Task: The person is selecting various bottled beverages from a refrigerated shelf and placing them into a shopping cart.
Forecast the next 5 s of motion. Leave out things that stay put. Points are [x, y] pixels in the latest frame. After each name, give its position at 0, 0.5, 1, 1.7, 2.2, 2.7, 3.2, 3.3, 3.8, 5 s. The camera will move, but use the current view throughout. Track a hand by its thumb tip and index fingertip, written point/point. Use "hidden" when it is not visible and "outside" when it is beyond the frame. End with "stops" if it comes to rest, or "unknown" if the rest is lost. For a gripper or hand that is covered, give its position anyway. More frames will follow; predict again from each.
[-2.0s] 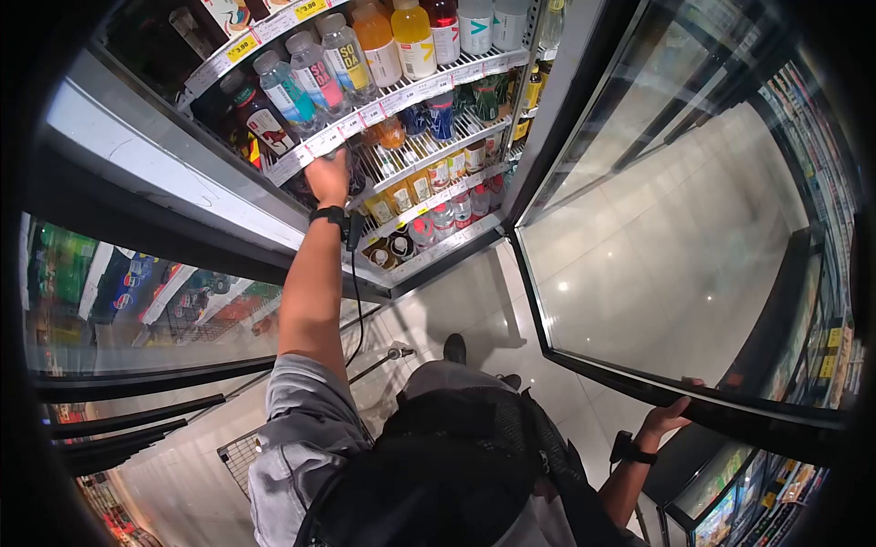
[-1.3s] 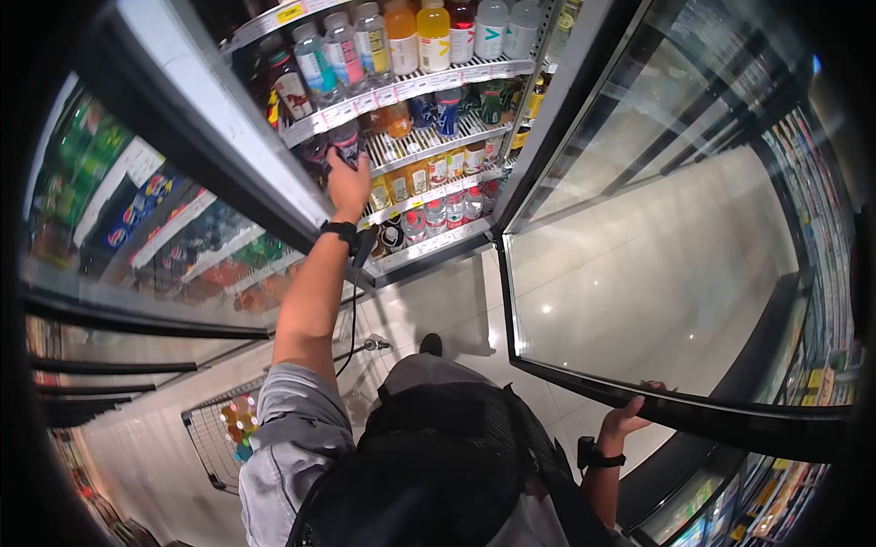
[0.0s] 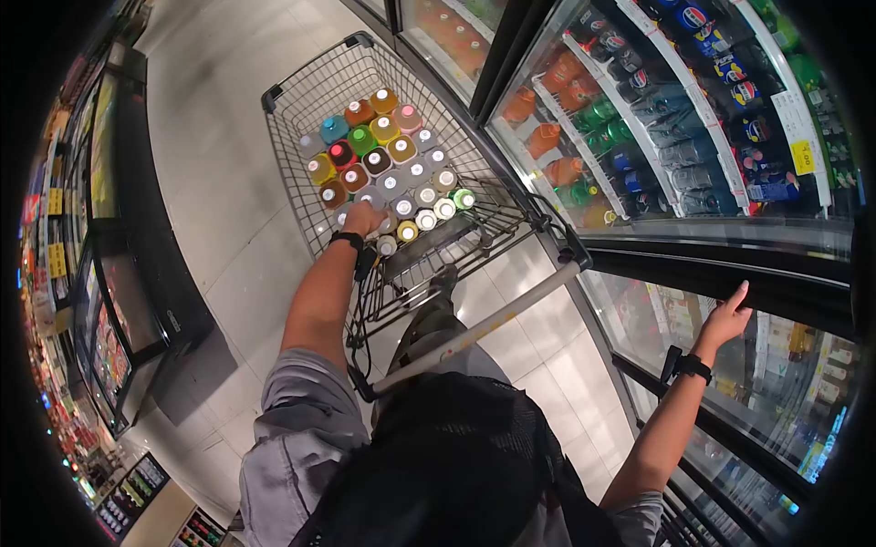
glass refrigerator door: [725, 349] [723, 332] [759, 351] [755, 444] [695, 526] [664, 503] [658, 500] [658, 500] [660, 506] [724, 376]
orange-label drink bottle: [385, 223] [385, 222] [380, 213] [608, 334] [691, 385] [730, 319] [728, 284] [726, 280] [738, 289] hidden
left hand: [385, 210]/[370, 205] [395, 218]/[381, 222] [375, 193]/[361, 199] [621, 326]/[620, 298] [716, 385]/[711, 368] [743, 331]/[746, 315] [749, 292]/[750, 275] [751, 286]/[751, 269] [737, 309]/[737, 290] [407, 188]/[390, 173]
right hand: [746, 279]/[736, 285] [750, 274]/[742, 279] [748, 277]/[735, 300] [667, 430]/[665, 424] [590, 541]/[596, 519] [574, 546]/[568, 542] outside/[577, 543] outside/[577, 543] outside/[574, 546] [717, 302]/[714, 301]

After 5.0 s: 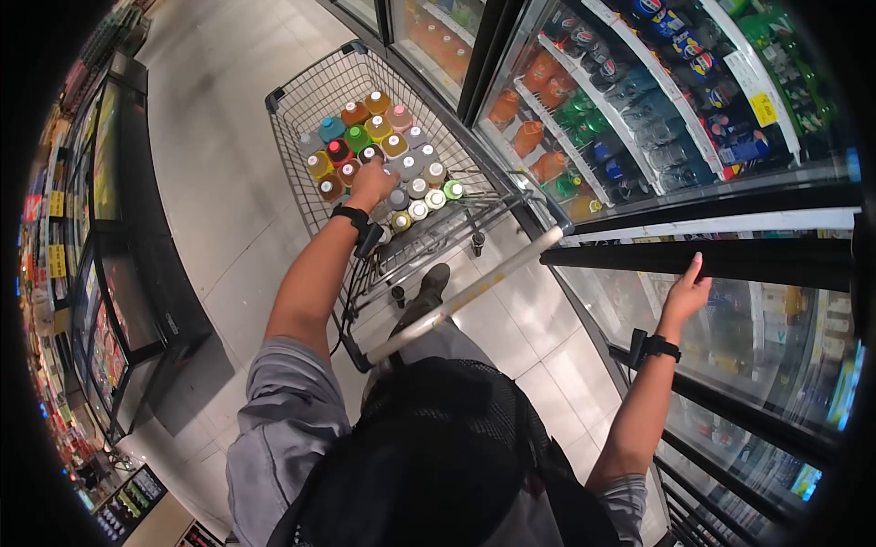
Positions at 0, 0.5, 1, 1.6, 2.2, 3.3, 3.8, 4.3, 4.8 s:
glass refrigerator door: [719, 328] [703, 288] [707, 289] [739, 312] [742, 383] [677, 496] [670, 482] [666, 482] [668, 492]
green-label drink bottle: [418, 189] [418, 189] [418, 185] [426, 160] [601, 282] [739, 335] [739, 327] [724, 318] [725, 314]
left hand: [398, 171]/[382, 159] [428, 184]/[418, 172] [424, 183]/[415, 175] [429, 147]/[420, 132] [626, 265]/[618, 246] [742, 341]/[744, 329] [745, 334]/[746, 321] [738, 322]/[741, 310] [719, 340]/[729, 326]
right hand: [699, 254]/[697, 257] [712, 224]/[705, 234] [712, 226]/[705, 235] [710, 228]/[704, 249] [664, 345]/[659, 346] [591, 519]/[589, 531] [592, 525]/[581, 530] [589, 524]/[580, 523] [592, 516]/[589, 526]

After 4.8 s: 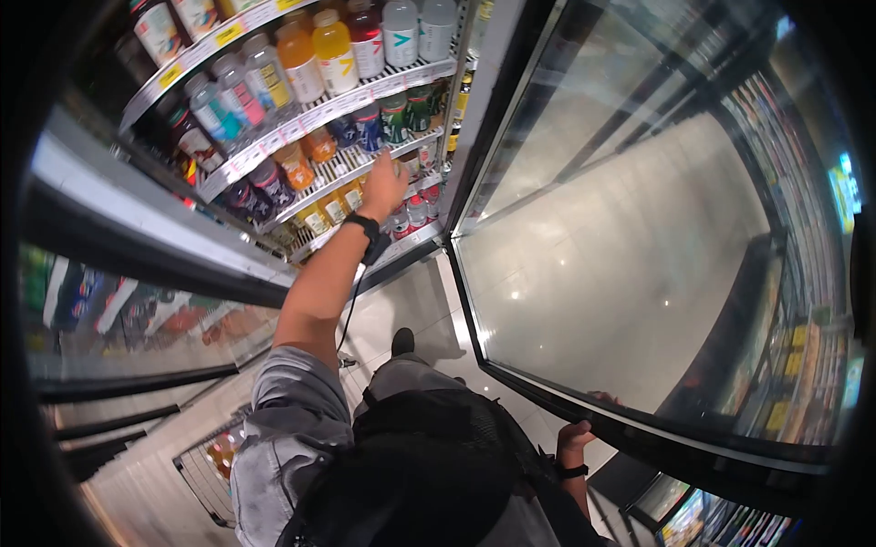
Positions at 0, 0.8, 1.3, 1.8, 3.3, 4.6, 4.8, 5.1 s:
glass refrigerator door: [623, 246] [460, 394] [278, 325] [262, 308] [521, 310] [612, 239] [611, 242] [609, 250]
blue-label drink bottle: hidden [303, 443] [303, 443] [306, 448] [333, 409] [339, 146] stops
left hand: [400, 154]/[383, 136] [274, 479]/[274, 475] [255, 491]/[255, 493] [288, 459]/[284, 464] [314, 449]/[300, 443] [342, 117]/[328, 108] [337, 109]/[328, 104] [341, 133]/[324, 128]
right hand: [584, 417]/[618, 391] [423, 436]/[419, 422] [222, 340]/[230, 317] [207, 293]/[222, 275] [440, 450]/[427, 435] [628, 410]/[593, 410] [621, 415]/[585, 414] [608, 416]/[576, 419]

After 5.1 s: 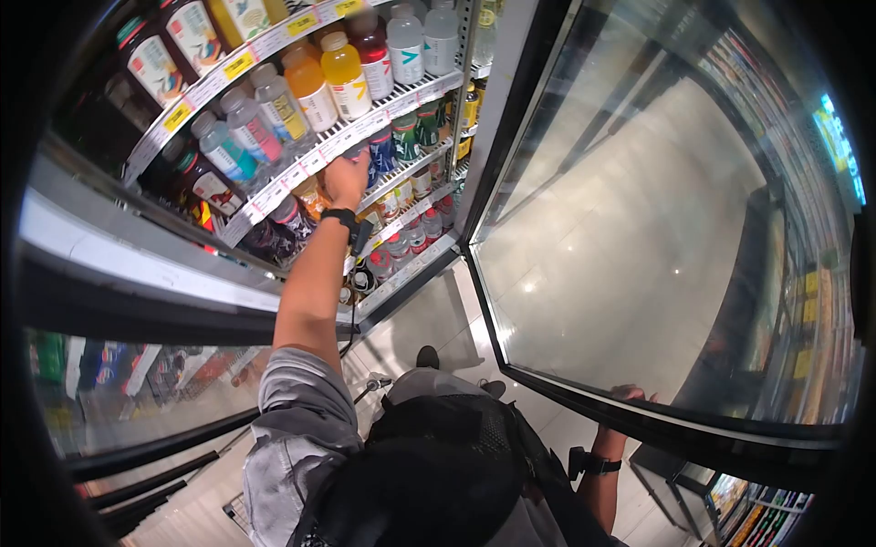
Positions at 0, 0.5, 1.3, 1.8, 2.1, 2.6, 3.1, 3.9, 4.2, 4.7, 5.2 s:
glass refrigerator door: [637, 239] [579, 287] [336, 348] [316, 334] [316, 339] [314, 311] [357, 338] [653, 215] [661, 218] [645, 224] [639, 245]
orange-label drink bottle: [311, 460] [311, 460] [311, 460] [309, 458] [310, 461] [292, 501] outside [330, 293] [332, 223] [334, 192] [328, 189]
left hand: [365, 154]/[346, 150] [344, 344]/[339, 340] [304, 485]/[298, 488] [307, 458]/[302, 462] [303, 459]/[303, 464] [283, 508]/[280, 508] outside [314, 271]/[299, 268] [334, 203]/[319, 200] [335, 159]/[316, 154] [337, 180]/[314, 177]
right hand: [654, 392]/[626, 400] [563, 439]/[546, 416] [275, 350]/[288, 333] [252, 323]/[272, 317] [251, 325]/[273, 322] [255, 324]/[282, 306] [307, 392]/[334, 376] [585, 428]/[568, 400] [626, 400]/[612, 397] [655, 396]/[623, 400] [624, 413]/[592, 415]

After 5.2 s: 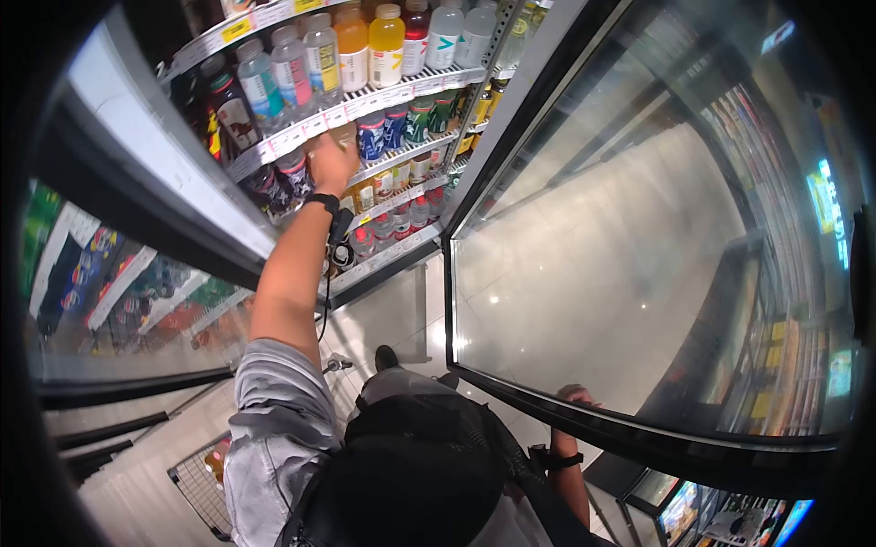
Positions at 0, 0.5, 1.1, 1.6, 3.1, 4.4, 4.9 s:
glass refrigerator door: [623, 246] [565, 272] [338, 192] [386, 141] [329, 168] stops
wire shopping cart: [208, 481] [208, 481] [267, 516] [263, 503] [265, 525] [236, 512] [220, 512]
orange-label drink bottle: [341, 148] [304, 199] [304, 199] [304, 199] hidden hidden hidden
left hand: [351, 141]/[329, 134] [302, 369]/[276, 366] [325, 457]/[316, 459] [325, 454]/[318, 460] [370, 517]/[371, 525] [330, 521]/[333, 531] [310, 528]/[313, 537]
right hand: [598, 399]/[565, 401] [482, 408]/[468, 390] [267, 299]/[283, 283] [251, 265]/[272, 257] [302, 443]/[300, 441] [269, 451]/[265, 450] [250, 465]/[248, 462]

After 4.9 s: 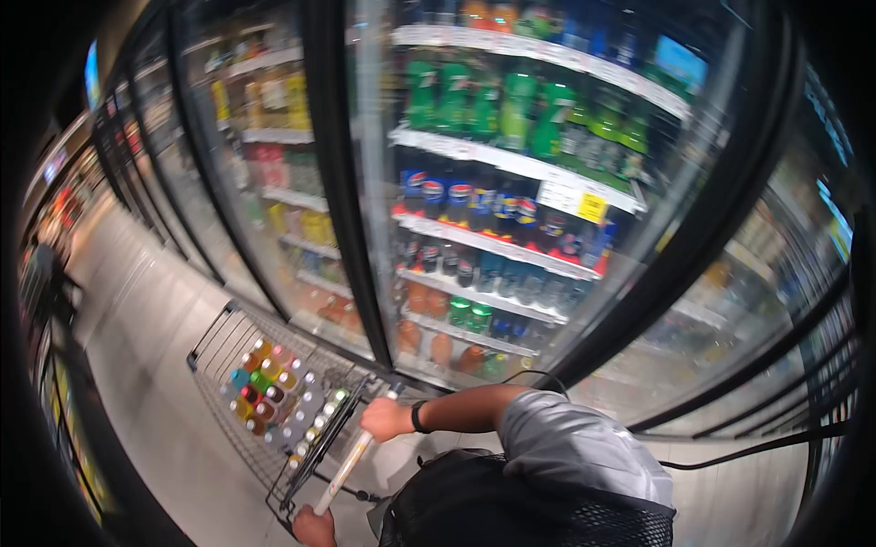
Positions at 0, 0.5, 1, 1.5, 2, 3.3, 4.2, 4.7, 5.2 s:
wire shopping cart: [281, 403] [239, 399] [205, 399] [193, 388] [188, 367] [168, 328] [138, 319] [138, 309] [136, 294]
left hand: [322, 507]/[313, 513] [281, 495]/[272, 499] [245, 488]/[238, 491] [226, 476]/[219, 477] [214, 452]/[208, 455] [175, 410]/[169, 411] [142, 386]/[138, 385] [140, 369]/[135, 369] [136, 352]/[132, 351]
right hand: [380, 427]/[379, 423] [342, 421]/[342, 418] [305, 426]/[306, 422] [284, 418]/[284, 412] [269, 397]/[269, 390] [220, 364]/[220, 359] [183, 345]/[183, 341] [177, 328]/[177, 323] [168, 308]/[169, 305]

